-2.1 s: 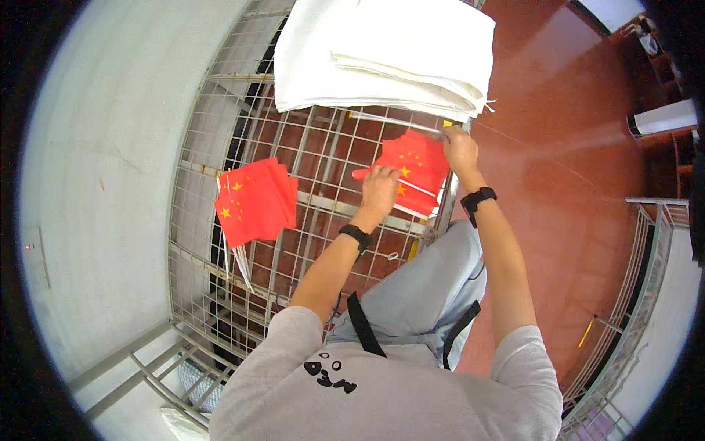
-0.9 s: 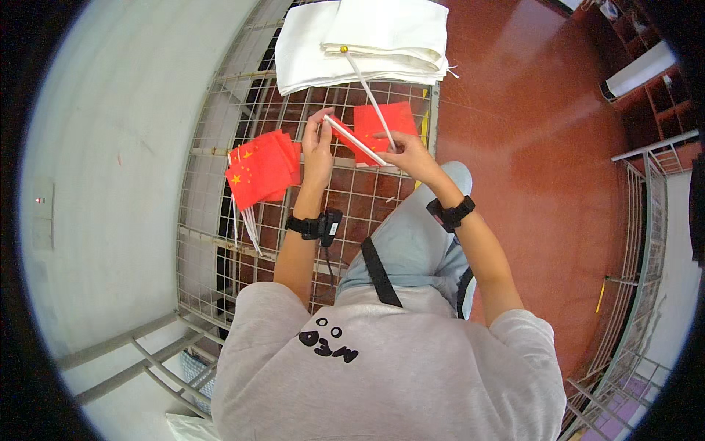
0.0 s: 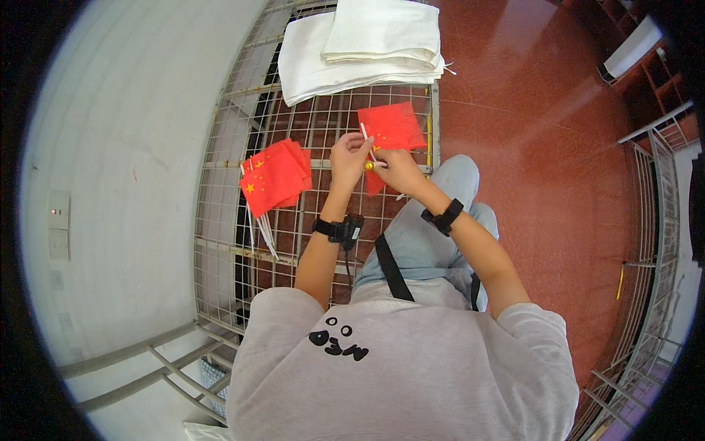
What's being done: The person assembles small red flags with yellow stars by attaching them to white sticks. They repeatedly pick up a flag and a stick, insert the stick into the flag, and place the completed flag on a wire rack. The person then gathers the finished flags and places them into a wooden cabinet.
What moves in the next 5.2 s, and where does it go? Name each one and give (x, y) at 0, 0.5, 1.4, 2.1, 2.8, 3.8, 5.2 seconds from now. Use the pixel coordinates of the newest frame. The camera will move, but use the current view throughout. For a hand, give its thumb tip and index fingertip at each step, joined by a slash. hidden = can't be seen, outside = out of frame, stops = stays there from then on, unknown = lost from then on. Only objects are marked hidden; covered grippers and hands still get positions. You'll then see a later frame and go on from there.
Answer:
small red flag with yellow stars: (372, 172) (372, 169) (382, 177) (374, 180) (367, 175) (284, 169) (271, 178)
white stick with gold tip: (376, 164) (449, 126) (430, 130) (404, 141) (326, 184) (263, 197) (258, 213)
left hand: (370, 139)/(362, 136) (366, 150)/(365, 142) (374, 165)/(373, 158) (367, 165)/(365, 157) (374, 163)/(367, 150) (265, 200)/(262, 197) (390, 175)/(386, 152)
right hand: (369, 164)/(377, 161) (405, 130)/(406, 127) (407, 135)/(406, 138) (455, 108)/(476, 101) (381, 156)/(377, 136) (390, 147)/(387, 140) (395, 98)/(392, 94)

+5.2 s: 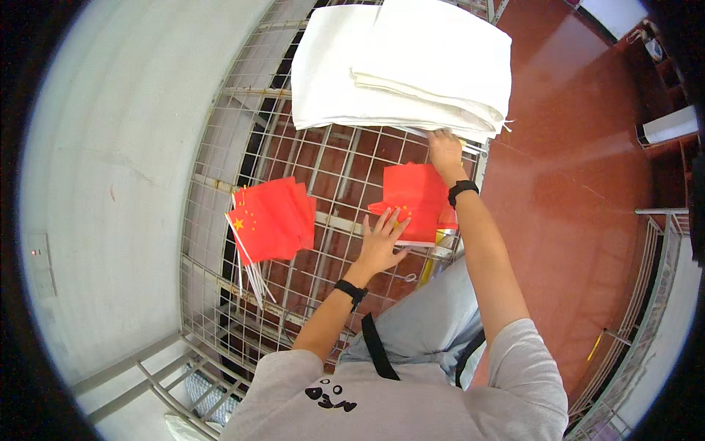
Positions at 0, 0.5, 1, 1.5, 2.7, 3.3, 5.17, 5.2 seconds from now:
small red flag with yellow stars: (414, 205) (412, 212) (397, 218) (372, 262) (362, 265) (369, 275) (379, 286) (379, 285)
white stick with gold tip: hidden (419, 157) (436, 168) (370, 237) (362, 292) (478, 258) (470, 274) (467, 275)
left hand: (406, 246)/(408, 219) (399, 245)/(401, 225) (382, 238)/(380, 234) (348, 236)/(356, 236) (352, 240)/(354, 235) (361, 266)/(363, 256) (372, 273)/(373, 267) (372, 272)/(373, 266)
right hand: (433, 144)/(431, 136) (433, 161)/(434, 158) (445, 174)/(447, 170) (399, 256)/(402, 234) (379, 284)/(381, 276) (475, 241)/(446, 237) (434, 266)/(424, 267) (430, 265)/(420, 267)

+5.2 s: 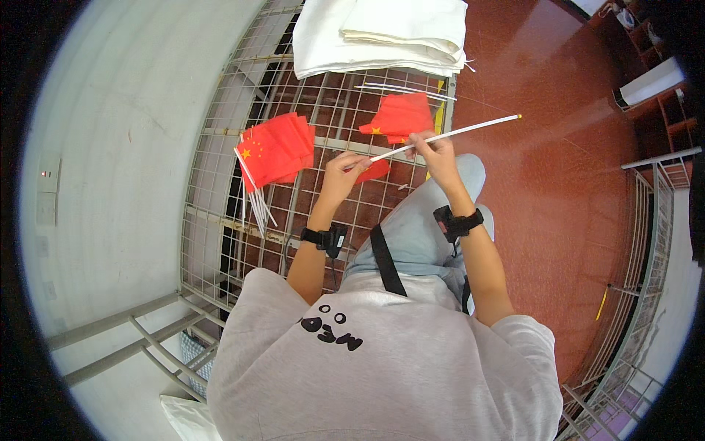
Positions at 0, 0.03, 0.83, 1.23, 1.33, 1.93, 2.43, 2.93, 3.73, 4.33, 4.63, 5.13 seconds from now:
small red flag with yellow stars: (372, 170) (372, 170) (361, 166) (372, 166) (376, 168) (333, 142) (271, 150) (267, 145) stops
white stick with gold tip: (446, 135) (444, 136) (384, 139) (330, 172) (332, 173) (298, 149) (247, 179) stops
small red flag with yellow stars: (399, 117) (399, 117) (399, 117) (399, 117) (399, 117) (399, 117) (399, 117) (399, 117) (363, 109) (375, 148) (371, 153) (373, 135)
white stick with gold tip: hidden hidden hidden hidden hidden hidden hidden hidden (419, 82) (376, 94) (390, 107) (358, 116)
left hand: (366, 163)/(366, 160) (366, 163)/(366, 160) (353, 154)/(354, 146) (370, 154)/(368, 144) (372, 156)/(368, 146) (282, 177)/(278, 174) (252, 195)/(243, 193) (340, 137)/(335, 135) (346, 126)/(344, 121) (359, 138)/(358, 141) (354, 133)/(349, 121) (369, 135)/(367, 132)
right hand: (415, 136)/(408, 144) (413, 136)/(406, 145) (440, 121)/(439, 106) (382, 154)/(378, 138) (384, 154)/(379, 144) (399, 132)/(397, 125) (405, 135)/(401, 131) (428, 108)/(428, 105) (441, 97)/(443, 93) (389, 148)/(390, 149) (384, 152)/(386, 155) (377, 160)/(381, 155)

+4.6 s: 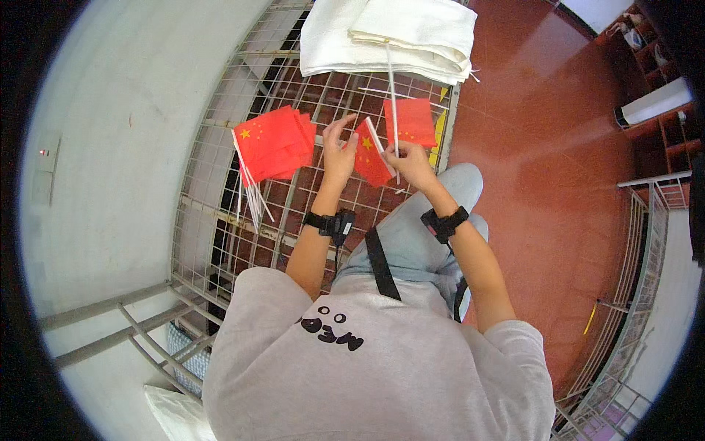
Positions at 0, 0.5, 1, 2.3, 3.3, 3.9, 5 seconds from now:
small red flag with yellow stars: (371, 154) (375, 137) (373, 156) (378, 173) (380, 166) (305, 136) (277, 146)
white stick with gold tip: (393, 110) (361, 118) (438, 114) (444, 122) (344, 158) (278, 180) (256, 183)
white stick with gold tip: hidden hidden hidden hidden hidden (395, 93) (409, 82)
left hand: (356, 134)/(351, 122) (370, 137)/(369, 134) (367, 142)/(366, 136) (370, 156)/(372, 149) (377, 147)/(377, 140) (266, 140)/(257, 131) (394, 147)/(384, 137)
right hand: (385, 154)/(386, 158) (377, 162)/(381, 158) (397, 140)/(390, 142) (398, 137)/(393, 138) (403, 139)/(393, 123) (406, 127)/(403, 120) (442, 103)/(443, 101)

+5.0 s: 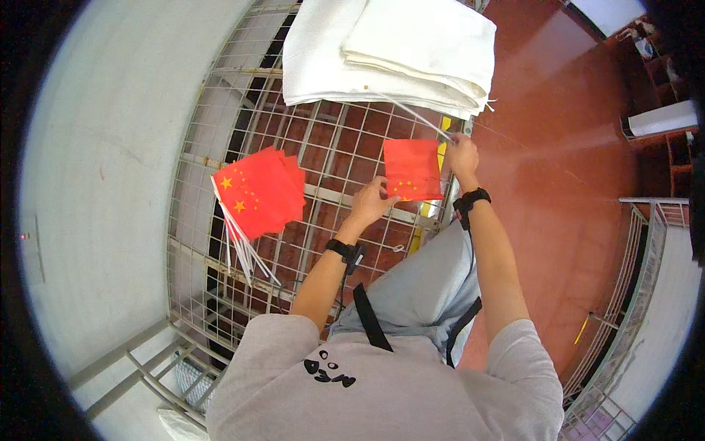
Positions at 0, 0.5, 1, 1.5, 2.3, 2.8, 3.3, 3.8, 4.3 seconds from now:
small red flag with yellow stars: (412, 170) (415, 173) (410, 178) (388, 247) (384, 233) (384, 241) (372, 284) stops
white stick with gold tip: (414, 114) (427, 108) (432, 134) (462, 177) (345, 197) (488, 225) (474, 231) (474, 242) (473, 240)
left hand: (394, 196)/(383, 182) (394, 193)/(387, 184) (398, 185)/(397, 179) (364, 219)/(373, 210) (381, 228)/(377, 217) (363, 236)/(361, 223) (371, 255)/(373, 242) stops
right hand: (451, 142)/(452, 138) (440, 162)/(440, 160) (433, 193)/(432, 188) (405, 237)/(402, 244) (378, 250)/(385, 238) (438, 224)/(405, 233) (398, 239)/(396, 243) (394, 241)/(393, 243) (394, 244)/(394, 246)

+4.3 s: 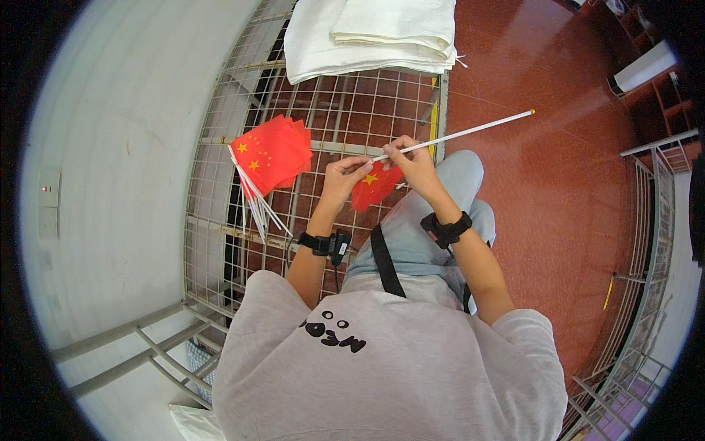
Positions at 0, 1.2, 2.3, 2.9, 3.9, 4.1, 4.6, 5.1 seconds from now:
small red flag with yellow stars: (274, 155) (274, 155) (274, 155) (274, 155) (291, 145) (305, 138) (316, 134) (347, 120)
white stick with gold tip: (259, 195) (259, 195) (259, 195) (259, 195) (289, 176) (319, 156) (314, 153) (353, 125)
small red flag with yellow stars: (376, 185) (374, 193) (366, 173) (292, 144) (337, 124) (327, 127) (334, 130) (351, 111)
white stick with gold tip: (454, 135) (431, 154) (328, 182) (298, 159) (340, 135) (335, 142) (332, 145) (364, 120)
left hand: (370, 166)/(371, 161) (369, 180)/(369, 175) (327, 192)/(330, 189) (299, 164)/(307, 162) (308, 185)/(305, 185) (341, 168)/(341, 168) (344, 171)/(343, 176) (258, 201)/(254, 206)
right hand: (386, 148)/(388, 153) (501, 116)/(491, 99) (366, 141)/(369, 139) (326, 177)/(330, 177) (354, 163)/(351, 169) (351, 167)/(349, 173) (350, 175)/(348, 179) (372, 154)/(370, 162)

